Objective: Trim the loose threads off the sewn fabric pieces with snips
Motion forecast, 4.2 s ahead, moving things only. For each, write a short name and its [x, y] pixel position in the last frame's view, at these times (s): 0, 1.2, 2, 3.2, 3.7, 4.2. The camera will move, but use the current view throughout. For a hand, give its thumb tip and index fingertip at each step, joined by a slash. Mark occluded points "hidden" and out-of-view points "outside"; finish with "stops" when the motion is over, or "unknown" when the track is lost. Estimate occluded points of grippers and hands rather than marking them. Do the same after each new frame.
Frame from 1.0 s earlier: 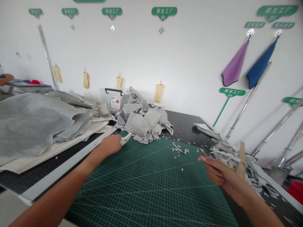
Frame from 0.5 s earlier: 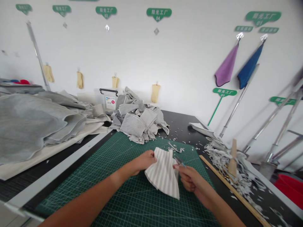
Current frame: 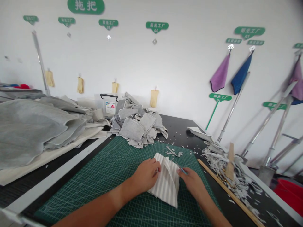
grey and white striped cloth: [166, 180] [166, 181] [162, 190] [166, 170] [172, 167] [183, 167]
blue-handled thread snips: hidden [181, 172] [176, 174] [193, 163] [206, 158] [213, 151]
left hand: [157, 173]/[160, 173] [161, 173]/[162, 174] [165, 171]/[161, 178] [147, 152]/[145, 153] [146, 151]/[145, 153] [154, 156]/[157, 163]

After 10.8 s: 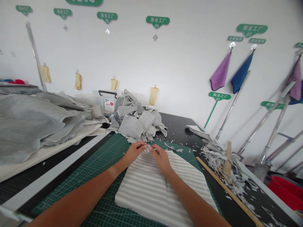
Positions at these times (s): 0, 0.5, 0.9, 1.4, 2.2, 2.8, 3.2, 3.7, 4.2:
left hand: [147, 146]/[147, 147] [147, 146]/[148, 147] [147, 146]/[148, 148] [147, 147]/[146, 151] [147, 147]/[148, 150] [148, 147]/[148, 151] stops

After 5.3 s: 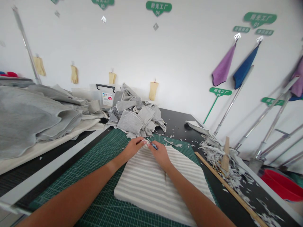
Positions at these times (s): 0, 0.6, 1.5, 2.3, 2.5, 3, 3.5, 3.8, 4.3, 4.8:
grey and white striped cloth: [159, 182] [159, 181] [158, 177] [158, 177] [158, 176] stops
blue-handled thread snips: [153, 145] [153, 145] [168, 146] [186, 151] [184, 154] [193, 155] [199, 152] [194, 149] [192, 151] [193, 148]
left hand: [146, 142]/[146, 144] [142, 138]/[142, 140] [138, 136]/[139, 137] [141, 134]/[142, 135] [141, 134]/[143, 135] [140, 133]/[141, 134] [136, 132]/[137, 133] stops
right hand: [149, 144]/[151, 149] [151, 145]/[151, 147] [166, 147]/[167, 147] [184, 155]/[185, 156] [182, 157]/[181, 156] [188, 159]/[191, 163] [195, 154]/[200, 160] [190, 151]/[193, 155] [188, 154]/[189, 156] [188, 150]/[192, 154]

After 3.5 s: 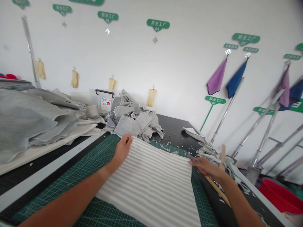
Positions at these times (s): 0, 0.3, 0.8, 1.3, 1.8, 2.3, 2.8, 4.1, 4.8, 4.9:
grey and white striped cloth: [151, 181] [152, 182] [151, 183] [151, 184] [152, 182] [151, 183] [151, 183] [166, 129] stops
blue-handled thread snips: [194, 160] [189, 156] [187, 158] [188, 155] [188, 150] [185, 152] [187, 158] [227, 115] [240, 103] [239, 103]
left hand: [132, 138]/[133, 140] [132, 139]/[133, 140] [133, 139]/[134, 141] [132, 139]/[133, 140] [132, 139]/[133, 141] [135, 139]/[135, 140] [134, 139]/[135, 140] [128, 100]/[131, 100] [119, 81]/[122, 82] [121, 84]/[123, 84]
right hand: [190, 162]/[195, 168] [186, 159]/[189, 163] [184, 161]/[185, 164] [184, 157]/[188, 162] [183, 151]/[184, 157] [180, 153]/[181, 158] [184, 158]/[186, 163] [216, 116]/[216, 118] [226, 106]/[227, 108] [225, 107]/[226, 109]

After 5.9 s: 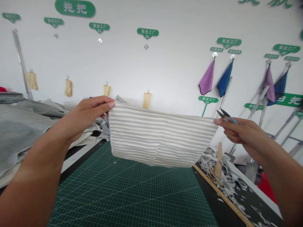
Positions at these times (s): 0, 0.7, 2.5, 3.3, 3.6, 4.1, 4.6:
grey and white striped cloth: [160, 137] [153, 174] [151, 191] [149, 186] [139, 184] [130, 189] [126, 185]
blue-handled thread snips: [227, 117] [195, 149] [195, 184] [183, 168] [159, 156] [128, 164] [149, 167]
left hand: [114, 105]/[116, 109] [127, 140]/[127, 141] [140, 196]/[146, 179] [139, 198]/[146, 184] [135, 180]/[138, 178] [124, 165]/[130, 170] [114, 172]/[114, 173]
right hand: [214, 122]/[221, 126] [189, 151]/[192, 156] [187, 184]/[193, 197] [176, 170]/[177, 178] [153, 159]/[159, 168] [125, 169]/[128, 176] [147, 172]/[146, 174]

